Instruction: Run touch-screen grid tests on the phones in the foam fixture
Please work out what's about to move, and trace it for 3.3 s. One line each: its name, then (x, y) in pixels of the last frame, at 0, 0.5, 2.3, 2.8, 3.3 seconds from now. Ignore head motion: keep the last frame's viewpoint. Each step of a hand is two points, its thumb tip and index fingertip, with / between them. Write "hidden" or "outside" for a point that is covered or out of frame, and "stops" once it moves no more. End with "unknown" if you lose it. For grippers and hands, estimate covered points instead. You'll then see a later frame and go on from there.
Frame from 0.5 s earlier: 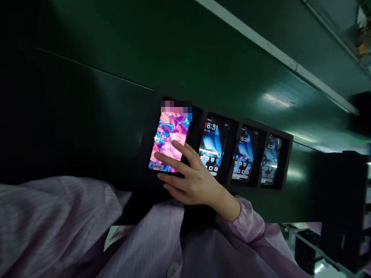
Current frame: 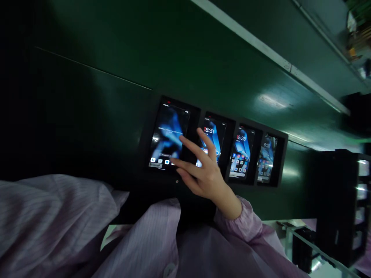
right hand: (180, 165)/(172, 159) (212, 171)/(203, 167) (219, 164)/(219, 154) (218, 163)/(218, 152) (213, 166)/(216, 151)

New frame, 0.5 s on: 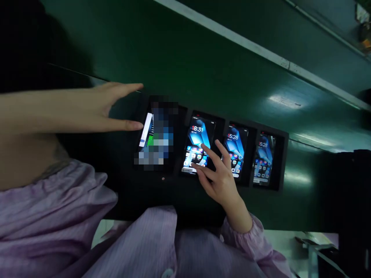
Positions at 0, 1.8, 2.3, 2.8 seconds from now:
left hand: (131, 130)/(129, 82) (164, 142)/(142, 89) (163, 141)/(139, 86) (159, 141)/(131, 90)
right hand: (199, 169)/(190, 165) (207, 162)/(207, 151) (205, 161)/(205, 149) (199, 163)/(203, 148)

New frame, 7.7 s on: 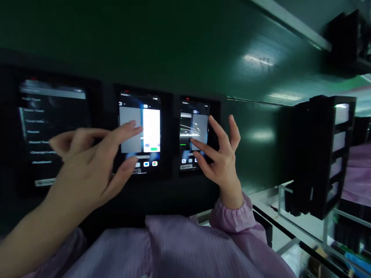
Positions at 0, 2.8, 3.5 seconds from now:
black foam tray with four phones: (108, 135) hidden (169, 133)
right hand: (198, 149)/(194, 139) (138, 137)/(133, 118) (155, 137)/(151, 150)

